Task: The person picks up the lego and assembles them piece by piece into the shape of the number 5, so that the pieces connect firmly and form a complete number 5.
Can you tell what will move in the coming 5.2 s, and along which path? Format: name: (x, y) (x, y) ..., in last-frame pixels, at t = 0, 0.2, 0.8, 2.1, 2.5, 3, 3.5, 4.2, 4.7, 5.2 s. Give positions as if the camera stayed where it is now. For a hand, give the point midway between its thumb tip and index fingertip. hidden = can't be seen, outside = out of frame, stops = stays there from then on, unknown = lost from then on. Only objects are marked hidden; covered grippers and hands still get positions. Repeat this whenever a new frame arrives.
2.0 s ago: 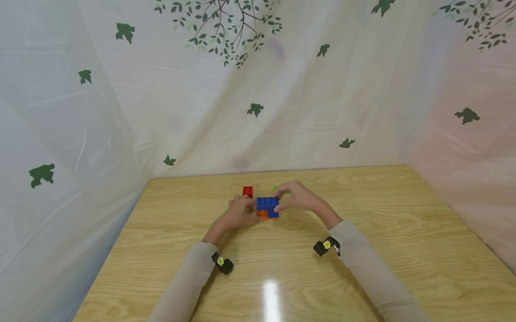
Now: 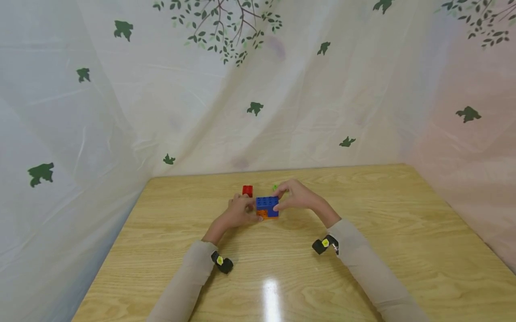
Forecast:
left hand: (262, 214) (262, 214) (262, 213) (261, 213) (258, 213) (246, 198) (244, 189) (246, 193) stops

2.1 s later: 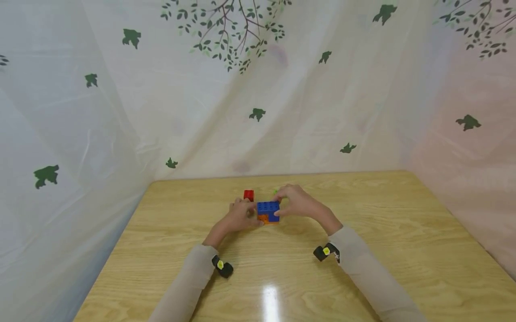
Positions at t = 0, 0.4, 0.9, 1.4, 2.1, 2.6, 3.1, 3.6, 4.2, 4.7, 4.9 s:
red lego brick: (248, 195) (248, 195) (248, 195) (248, 195) (248, 195) (248, 195) (249, 197) (249, 197) (250, 191) (258, 190) (258, 192)
left hand: (263, 217) (259, 218) (248, 202) (246, 194) (248, 198) (247, 199) (247, 200) (247, 201) (248, 196) (254, 196) (255, 198)

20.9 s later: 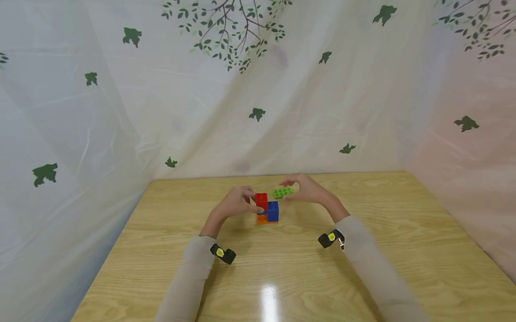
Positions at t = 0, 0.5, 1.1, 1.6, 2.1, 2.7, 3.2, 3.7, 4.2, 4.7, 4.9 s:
lime green flat lego piece: (283, 192) (283, 192) (283, 192) (282, 192) (282, 193) (282, 193) (281, 194) (281, 188) (276, 187) (270, 190) (269, 190)
right hand: (282, 192) (282, 190) (281, 192) (280, 194) (278, 195) (278, 196) (280, 196) (278, 189) (271, 189) (264, 191) (264, 192)

